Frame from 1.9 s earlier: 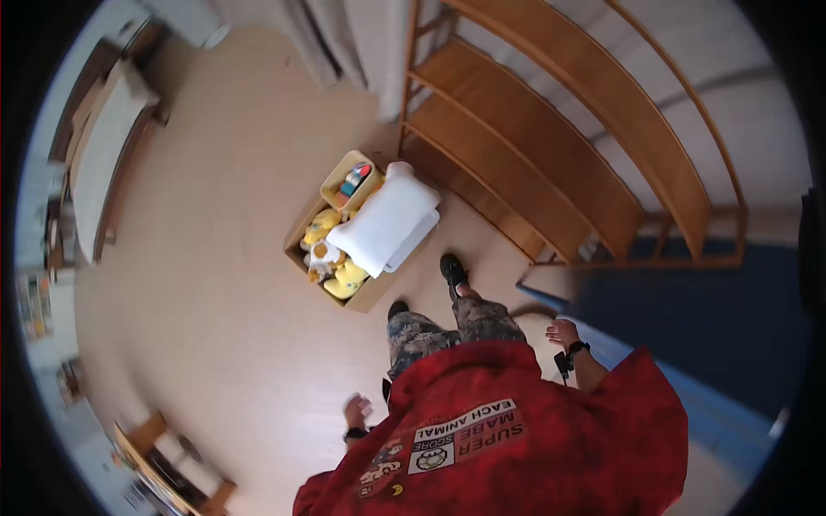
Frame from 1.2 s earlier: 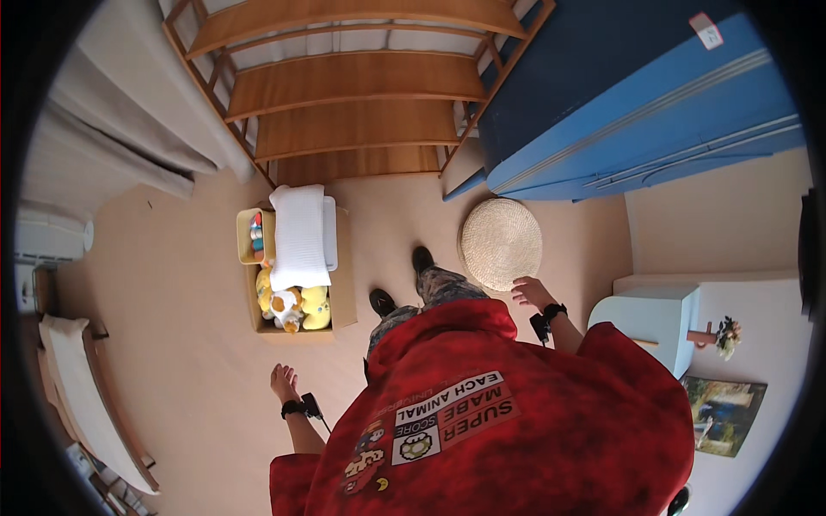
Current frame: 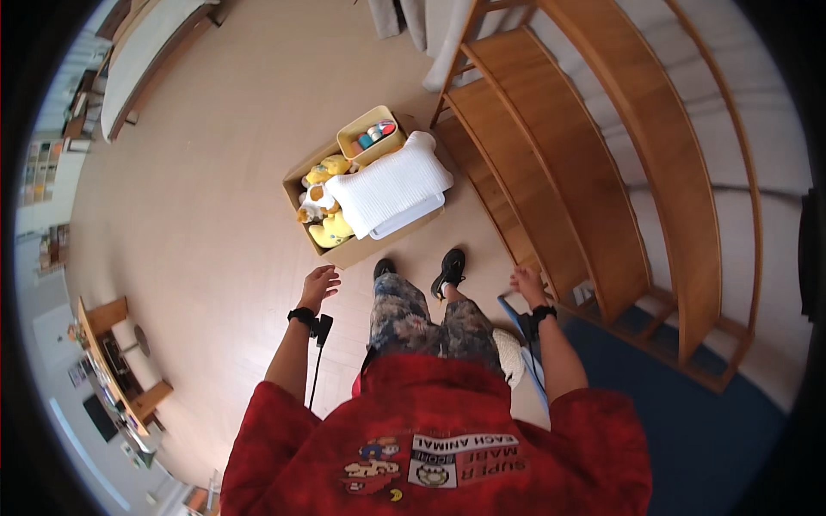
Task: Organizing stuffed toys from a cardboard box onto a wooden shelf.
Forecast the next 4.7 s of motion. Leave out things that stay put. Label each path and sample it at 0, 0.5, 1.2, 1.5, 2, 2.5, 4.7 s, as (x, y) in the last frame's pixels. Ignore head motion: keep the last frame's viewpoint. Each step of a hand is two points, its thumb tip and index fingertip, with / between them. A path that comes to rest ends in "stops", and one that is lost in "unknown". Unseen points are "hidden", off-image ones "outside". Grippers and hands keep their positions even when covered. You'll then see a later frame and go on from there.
white ribbed cloth: (390, 187) (390, 187) (414, 173) (457, 169) (496, 221) (521, 229) (523, 220)
left hand: (331, 269)/(332, 266) (348, 237)/(347, 239) (323, 204)/(319, 200) (343, 159)/(343, 148) (496, 199)/(494, 187) (509, 190)/(508, 177) (489, 133)/(498, 129)
right hand: (517, 269)/(513, 274) (467, 194)/(469, 189) (445, 149)/(446, 145) (497, 171)/(487, 166) (516, 229)/(510, 223) (549, 259)/(559, 264) (549, 272)/(550, 272)

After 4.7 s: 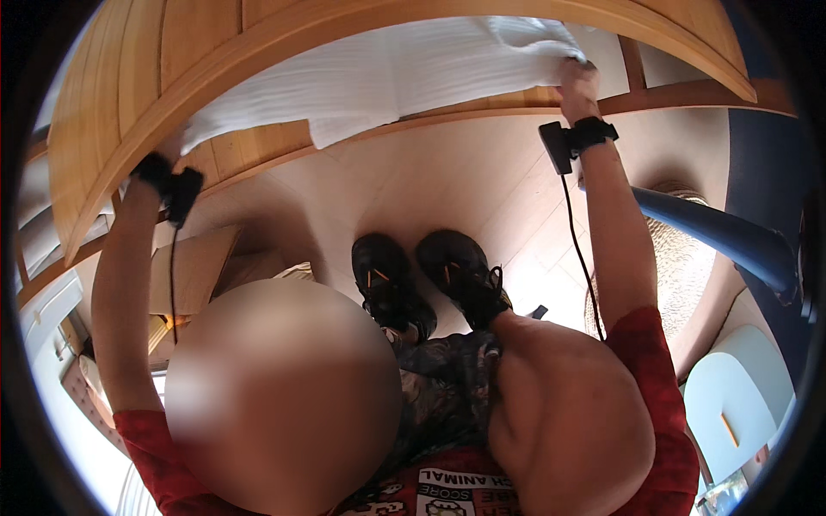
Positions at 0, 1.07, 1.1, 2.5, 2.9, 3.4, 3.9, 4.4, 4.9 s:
white ribbed cloth: (387, 75) (393, 65) (407, 65) (357, 60) (354, 65) (347, 68) (362, 65) (418, 50) (378, 69)
left hand: (184, 131)/(185, 110) (227, 142)/(195, 138) (231, 141)/(199, 134) (252, 143)/(220, 116) stops
right hand: (559, 57)/(557, 55) (498, 70)/(511, 35) (505, 72)/(522, 40) (453, 56)/(462, 45) (477, 37)/(481, 37) (434, 64)/(439, 47) (502, 23)/(509, 11) (475, 43)/(474, 38) (527, 88)/(528, 89)

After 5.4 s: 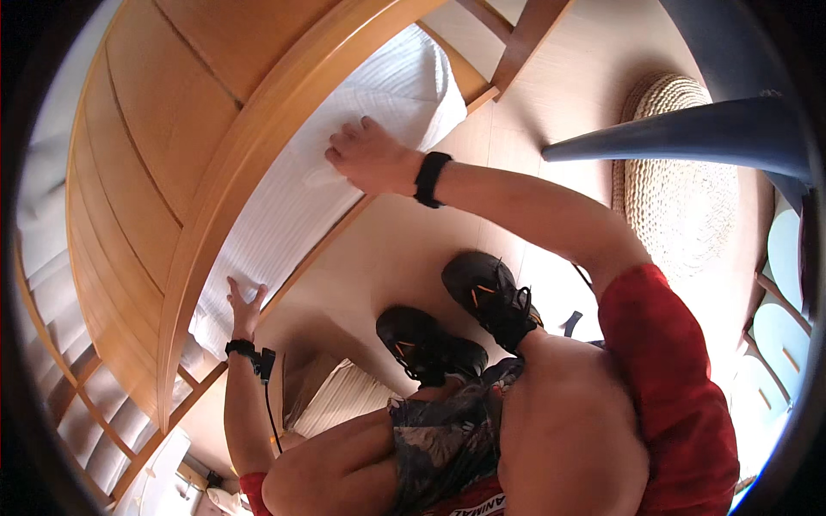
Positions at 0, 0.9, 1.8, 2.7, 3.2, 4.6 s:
white ribbed cloth: (310, 187) (308, 188) (257, 245) (275, 249) stops
left hand: (264, 288)/(229, 278) (262, 293)/(229, 283) (231, 290)/(222, 296) (223, 275)/(212, 296) (247, 313)/(233, 317) (217, 440)/(202, 409)
right hand: (351, 175)/(348, 156) (393, 113)/(402, 65) (447, 89)/(440, 50) (419, 87)/(430, 40) (392, 132)/(405, 88) (392, 223)/(344, 199)

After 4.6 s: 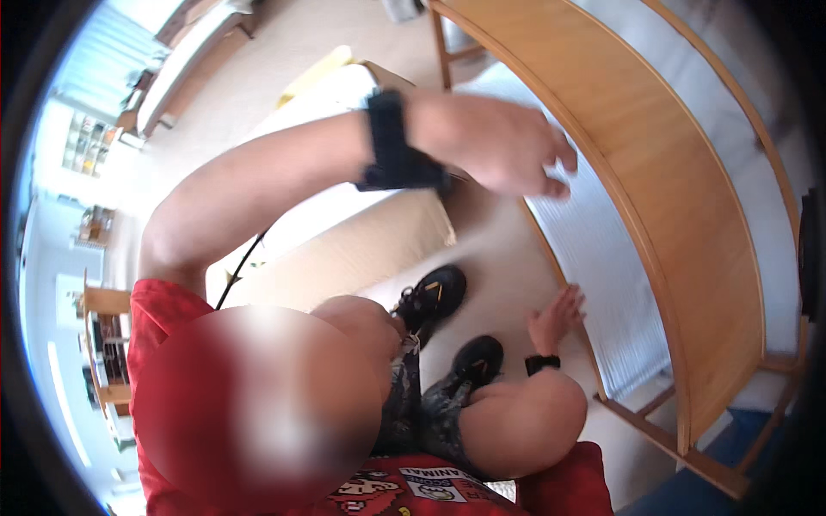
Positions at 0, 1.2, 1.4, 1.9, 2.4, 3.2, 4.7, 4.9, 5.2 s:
white lidded storage box: (316, 206) (335, 201) (397, 268) (498, 314) (612, 376) (643, 395) stops
left hand: (558, 190)/(558, 163) (221, 183)/(234, 158) (272, 204)/(300, 154) (451, 230)/(463, 200) (368, 215)/(390, 203) (322, 224)/(341, 208) (315, 225)/(331, 214) (322, 227)/(339, 217) (315, 232)/(331, 220)
right hand: (538, 312)/(571, 286) (438, 238)/(449, 195) (500, 360)/(532, 307) (532, 404)/(541, 377) (600, 438)/(602, 426) (628, 423)/(628, 413) stops

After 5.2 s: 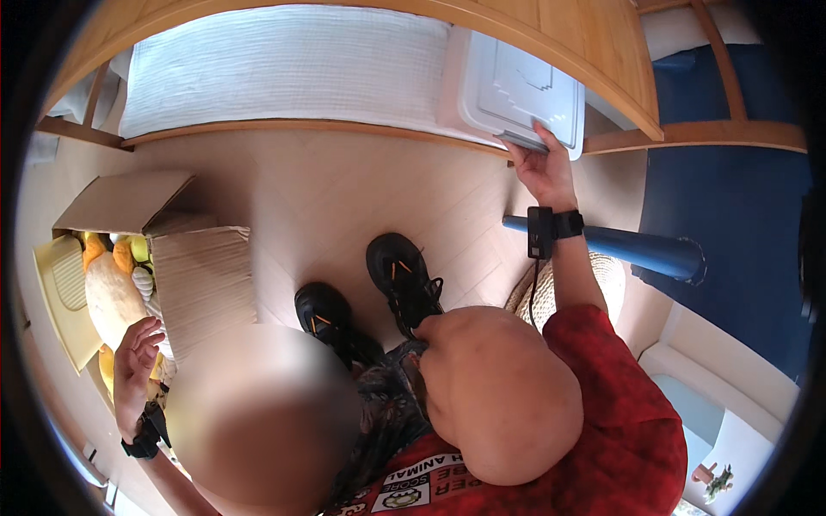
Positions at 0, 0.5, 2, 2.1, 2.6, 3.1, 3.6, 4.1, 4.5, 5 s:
yellow basket of thread spools: (65, 297) (65, 297) hidden (42, 278) (216, 162) (399, 52) (391, 50) (337, 71) stops
cream fish plush with orange fins: (112, 290) (112, 290) (112, 290) (112, 290) (112, 290) (112, 290) (112, 290) (112, 290) (112, 290) (95, 282)
left hand: (150, 347)/(152, 320) (135, 380)/(131, 355) (59, 390)/(59, 372) (55, 386)/(52, 363) (148, 213)/(144, 169) (127, 317)/(128, 289) (118, 382)/(120, 363) (125, 398)/(123, 381) (122, 351)/(125, 345) (94, 329)/(90, 300)
right hand: (541, 125)/(532, 118) (520, 151)/(494, 150) (416, 183)/(404, 181) (372, 186)/(354, 183) (364, 194)/(348, 197) (405, 82)/(387, 85) (414, 85)/(394, 88) (436, 79)/(417, 77) (389, 110)/(374, 120) (247, 194)/(241, 172)

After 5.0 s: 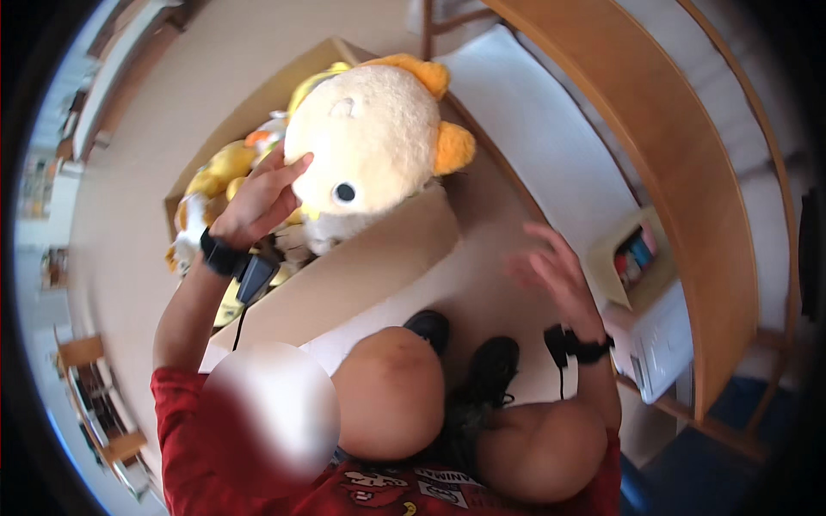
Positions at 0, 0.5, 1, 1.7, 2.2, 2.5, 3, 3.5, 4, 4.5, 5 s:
cream fish plush with orange fins: (365, 138) (533, 200) (608, 205) (607, 212) (614, 210) stops
pale yellow blue-eyed plush: (232, 299) (232, 299) (232, 299) (232, 299) (232, 299) (232, 299) (237, 279) (177, 245) (420, 150) (505, 106) (512, 90)
left hand: (315, 152)/(326, 131) (445, 236)/(454, 213) (384, 257)/(401, 244) (361, 253)/(373, 242) (289, 237)/(299, 228) (203, 227)/(208, 218) (226, 309)/(217, 262) (197, 282)/(189, 250) (322, 231)/(332, 198) (295, 279)/(294, 263) (312, 295)/(297, 282)
right hand: (536, 259)/(528, 233) (569, 219)/(564, 210) (620, 212)/(630, 205) (613, 212)/(631, 202) (621, 233)/(640, 214) (603, 271)/(607, 265) (555, 277)/(558, 267) (510, 278)/(507, 256) (434, 186)/(435, 151) (520, 135)/(529, 109) (530, 98)/(544, 88)

